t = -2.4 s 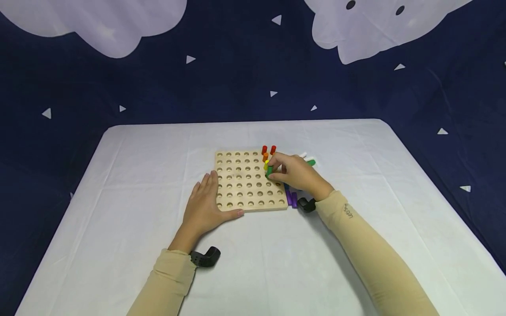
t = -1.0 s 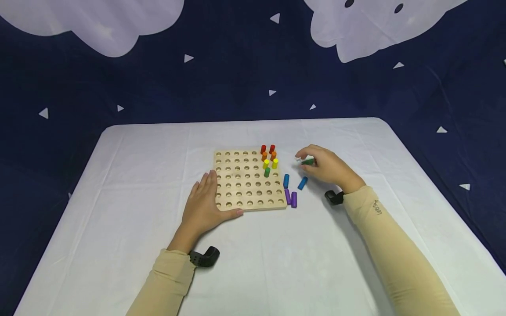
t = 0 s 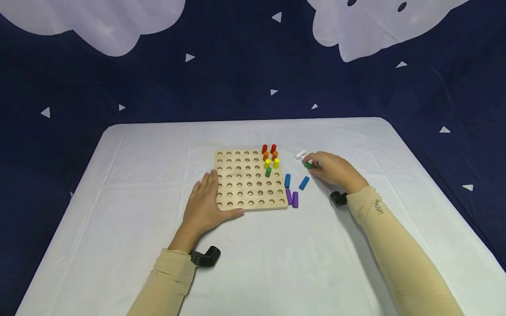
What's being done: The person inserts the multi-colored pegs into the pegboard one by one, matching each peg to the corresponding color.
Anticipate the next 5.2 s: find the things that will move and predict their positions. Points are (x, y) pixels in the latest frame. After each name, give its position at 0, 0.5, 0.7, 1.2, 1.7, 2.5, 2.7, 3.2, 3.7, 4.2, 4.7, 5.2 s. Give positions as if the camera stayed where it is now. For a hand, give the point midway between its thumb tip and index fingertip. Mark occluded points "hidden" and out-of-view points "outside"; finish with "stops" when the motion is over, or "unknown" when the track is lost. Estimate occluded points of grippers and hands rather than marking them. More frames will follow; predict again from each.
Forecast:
green peg: (308, 165) (312, 169) (310, 170) (294, 163) (280, 167) (278, 170) stops
blue peg: (288, 181) (288, 181) (288, 181) (288, 181) (288, 181) (288, 181) (288, 181) (288, 181) (288, 179) (287, 176) (287, 172) (277, 176)
right hand: (308, 168) (310, 171) (309, 171) (293, 165) (279, 170) (276, 173) (277, 174) (287, 175) (287, 180) (287, 178) (286, 174) (276, 178)

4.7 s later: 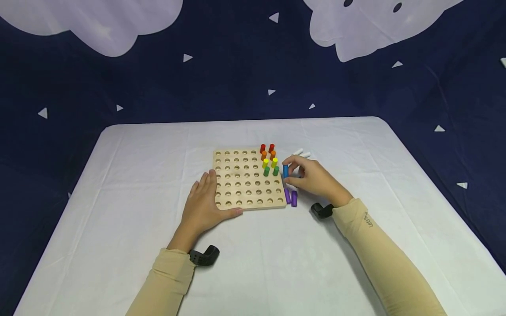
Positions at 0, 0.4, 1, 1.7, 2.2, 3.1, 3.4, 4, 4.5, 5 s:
blue peg: (285, 171) (275, 175) (267, 178) stops
blue peg: hidden hidden hidden hidden (302, 178) (297, 175) (290, 176) (279, 176) stops
right hand: (284, 174) (275, 177) (267, 182) (273, 178) (296, 175) (295, 178) (289, 178) (278, 179) stops

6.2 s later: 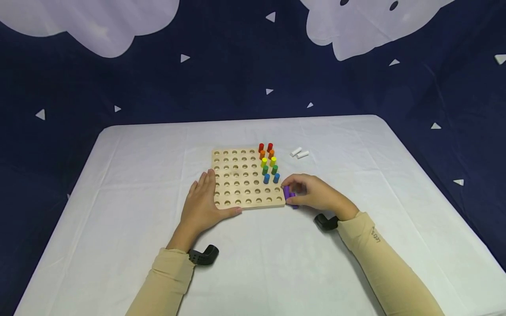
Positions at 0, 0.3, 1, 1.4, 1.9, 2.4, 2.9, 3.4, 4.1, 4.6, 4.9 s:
purple peg: (286, 192) (286, 189) (280, 183) (270, 186) stops
purple peg: (293, 197) (293, 197) (293, 197) (293, 197) (293, 197) (293, 197) (293, 197) (294, 193) (291, 183) (280, 183) (278, 184)
right hand: (285, 195) (285, 192) (279, 185) (269, 188) (268, 189) (276, 186) (291, 199) (293, 197) (289, 187) (279, 187) (278, 187)

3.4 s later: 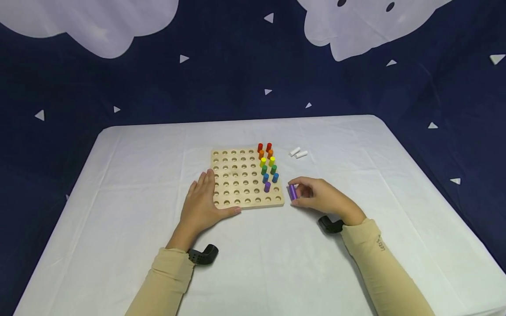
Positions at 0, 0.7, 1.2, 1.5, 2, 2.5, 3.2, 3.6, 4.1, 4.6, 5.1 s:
purple peg: (293, 192) (290, 182) (279, 183) (277, 184) (277, 187) stops
white peg: (301, 154) (301, 154) (301, 154) (301, 154) (301, 154) (301, 154) (302, 153) (301, 153) (305, 161) (303, 164) (297, 168)
right hand: (291, 196) (288, 187) (278, 187) (276, 187) (277, 190) (283, 180) (301, 155) (299, 154) (306, 163) (304, 165) (296, 167)

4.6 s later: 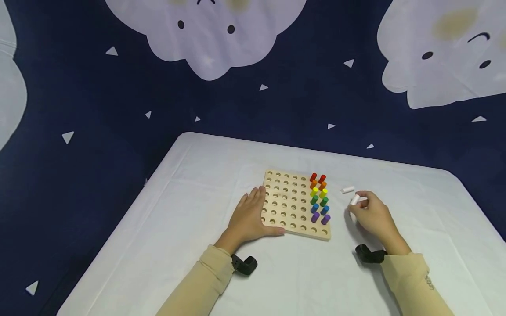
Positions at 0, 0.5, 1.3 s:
white peg: (354, 200) (348, 203) (320, 219)
right hand: (355, 201) (347, 202) (320, 219)

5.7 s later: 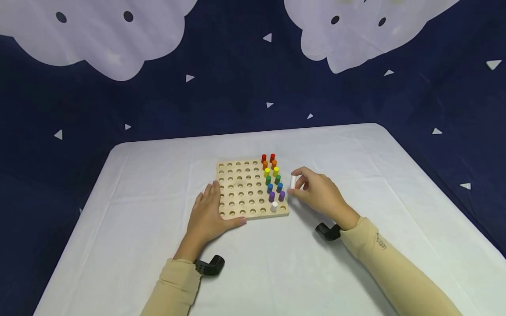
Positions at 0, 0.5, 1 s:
white peg: (293, 182) (287, 197) (284, 202)
right hand: (291, 183) (286, 200) (283, 206)

